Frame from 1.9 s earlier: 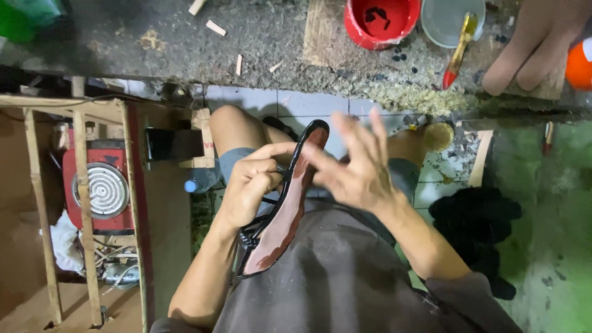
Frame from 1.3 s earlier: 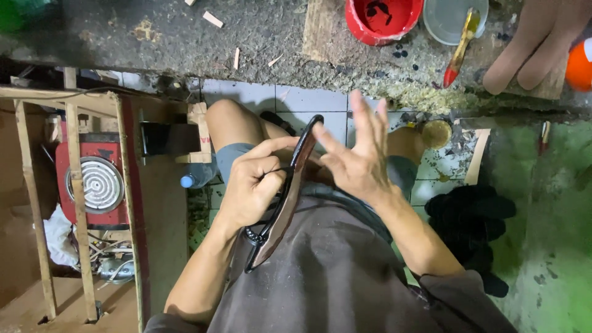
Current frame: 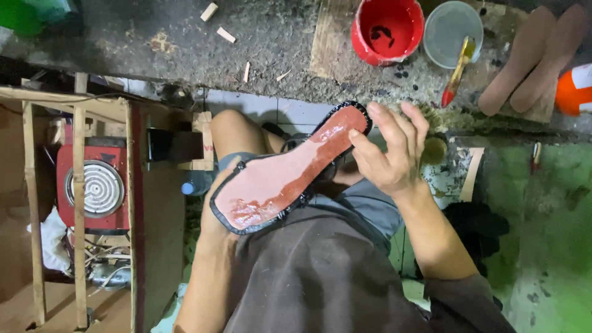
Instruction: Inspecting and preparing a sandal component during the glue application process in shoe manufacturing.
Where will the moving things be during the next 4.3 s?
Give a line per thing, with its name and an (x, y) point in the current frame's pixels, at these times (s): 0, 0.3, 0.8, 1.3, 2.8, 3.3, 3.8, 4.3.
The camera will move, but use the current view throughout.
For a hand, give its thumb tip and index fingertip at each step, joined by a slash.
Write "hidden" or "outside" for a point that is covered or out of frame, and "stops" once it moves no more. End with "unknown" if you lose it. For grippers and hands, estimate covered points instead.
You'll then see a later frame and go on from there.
black strappy sandal with pink sole: (289, 173) (278, 176) (287, 180) (266, 165) (287, 181) (290, 181) (288, 183) (285, 179)
left hand: (234, 146)/(267, 155) (224, 185)/(263, 186) (265, 202)/(264, 219) (229, 185)/(249, 171) (250, 199)/(261, 216) (249, 195)/(275, 198) (252, 196)/(259, 214) (241, 187)/(268, 192)
right hand: (353, 132)/(347, 133) (346, 132)/(342, 125) (330, 147)/(322, 149) (351, 108)/(370, 74) (301, 180)/(295, 153) (308, 198)/(297, 169) (308, 207)/(294, 178) (367, 108)/(376, 72)

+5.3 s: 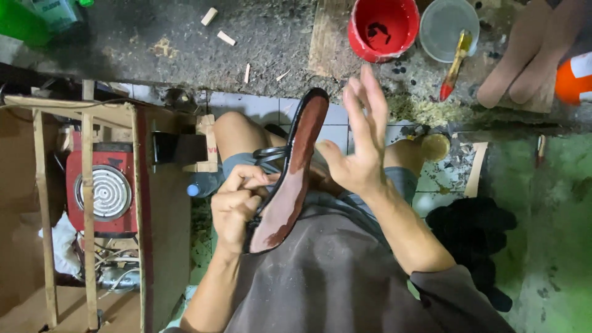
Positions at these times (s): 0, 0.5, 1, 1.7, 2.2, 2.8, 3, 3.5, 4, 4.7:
black strappy sandal with pink sole: (291, 173) (292, 182) (293, 180) (273, 163) (288, 166) (290, 168) (294, 168) (297, 165) (295, 169) (289, 169)
left hand: (258, 194)/(255, 216) (257, 199)/(252, 219) (260, 194)/(254, 217) (233, 183)/(260, 172) (255, 190)/(250, 213) (269, 189)/(258, 216) (267, 190)/(255, 218) (267, 189)/(253, 217) (266, 190)/(255, 218) (247, 184)/(246, 204)
right hand: (311, 146)/(342, 93) (302, 174)/(296, 150) (312, 178)/(301, 167) (384, 66)/(373, 51) (305, 187)/(288, 158) (305, 167)/(298, 150) (336, 153)/(321, 136) (313, 207)/(297, 175) (303, 210)/(289, 181) (351, 148)/(345, 133)

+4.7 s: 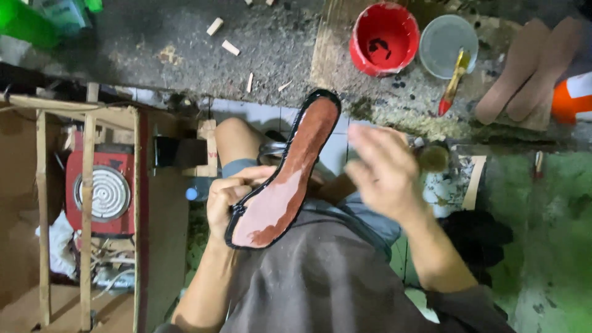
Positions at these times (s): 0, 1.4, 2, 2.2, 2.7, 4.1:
black strappy sandal with pink sole: (287, 174) (280, 148) (285, 148) (286, 149) (286, 148) (278, 143)
left hand: (245, 187)/(242, 208) (246, 185)/(251, 202) (257, 181)/(254, 208) (258, 180)/(259, 207) (248, 168)/(274, 187) (230, 156)/(261, 158)
right hand: (350, 155)/(345, 140) (296, 197)/(275, 174) (283, 208)/(273, 180) (283, 210)/(273, 182) (296, 220)/(276, 196) (327, 187)/(329, 137)

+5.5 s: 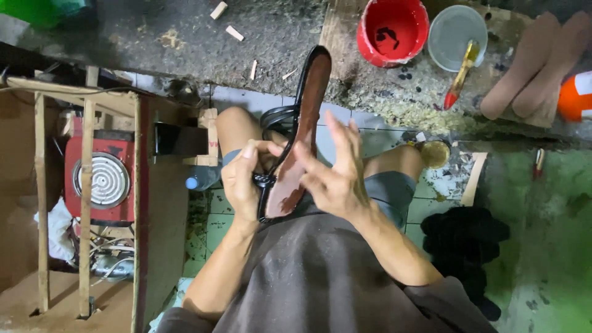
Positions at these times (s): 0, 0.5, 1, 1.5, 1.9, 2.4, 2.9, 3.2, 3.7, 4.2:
black strappy sandal with pink sole: (298, 139) (289, 133) (297, 136) (298, 151) (297, 125) (299, 125) (294, 122) (300, 130) (303, 136) (308, 137)
left hand: (251, 150)/(281, 154) (244, 159)/(262, 133) (271, 159)/(258, 164) (276, 163)/(269, 167) (275, 151)/(267, 160) (280, 144)/(269, 157) (274, 141)/(270, 138) (280, 148)/(271, 148) (276, 154)/(282, 164) (278, 158)/(285, 168)
right hand: (299, 183)/(289, 158) (400, 20)/outside (341, 147)/(315, 137) (324, 165)/(303, 127) (296, 186)/(288, 154) (300, 185)/(290, 157) (402, 31)/(420, 9) (343, 132)/(328, 122) (302, 198)/(290, 164) (308, 204)/(294, 171)

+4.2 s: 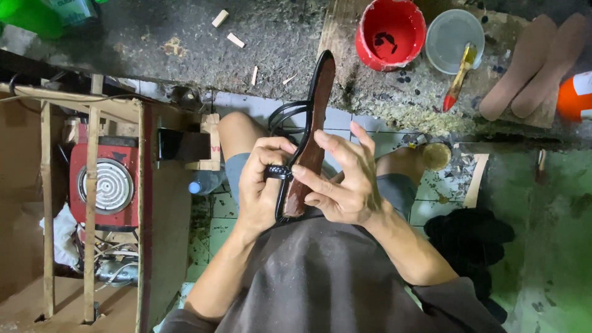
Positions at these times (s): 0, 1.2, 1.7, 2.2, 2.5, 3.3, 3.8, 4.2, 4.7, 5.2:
black strappy sandal with pink sole: (306, 141) (314, 151) (310, 152) (306, 149) (304, 150) (307, 151) (299, 153) (296, 158) (277, 158) (283, 146)
left hand: (277, 161)/(284, 171) (285, 164)/(286, 175) (283, 165)/(279, 175) (277, 167)/(282, 170) (274, 163)/(283, 170) (279, 166)/(287, 173) (275, 167)/(287, 171) (274, 165)/(276, 164) (257, 170)/(248, 164) (260, 164)/(257, 163)
right hand: (307, 206)/(292, 174) (312, 221)/(293, 192) (334, 194)/(300, 181) (308, 225)/(284, 192) (301, 207)/(287, 180) (313, 211)/(295, 182) (312, 223)/(297, 190) (355, 118)/(376, 84) (404, 20)/outside (305, 199)/(278, 175)

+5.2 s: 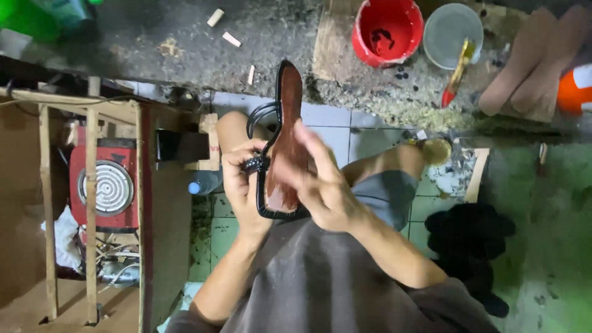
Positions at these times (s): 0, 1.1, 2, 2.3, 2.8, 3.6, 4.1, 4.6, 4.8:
black strappy sandal with pink sole: (281, 145) (306, 164) (304, 173) (285, 166) (283, 144) (312, 183) (313, 189) stops
left hand: (258, 164)/(256, 162) (280, 173)/(290, 169) (280, 167)/(291, 155) (266, 170)/(260, 159) (256, 162)/(260, 154) (295, 165)/(309, 157) (305, 164)/(317, 160) (313, 162)/(322, 165) (319, 165)/(324, 170)
right hand: (303, 199)/(276, 175) (310, 236)/(287, 204) (301, 214)/(286, 188) (388, 42)/(381, 32) (335, 188)/(304, 178) (314, 224)/(294, 192) (309, 221)/(294, 189) (314, 217)/(296, 181) (312, 212)/(297, 176)

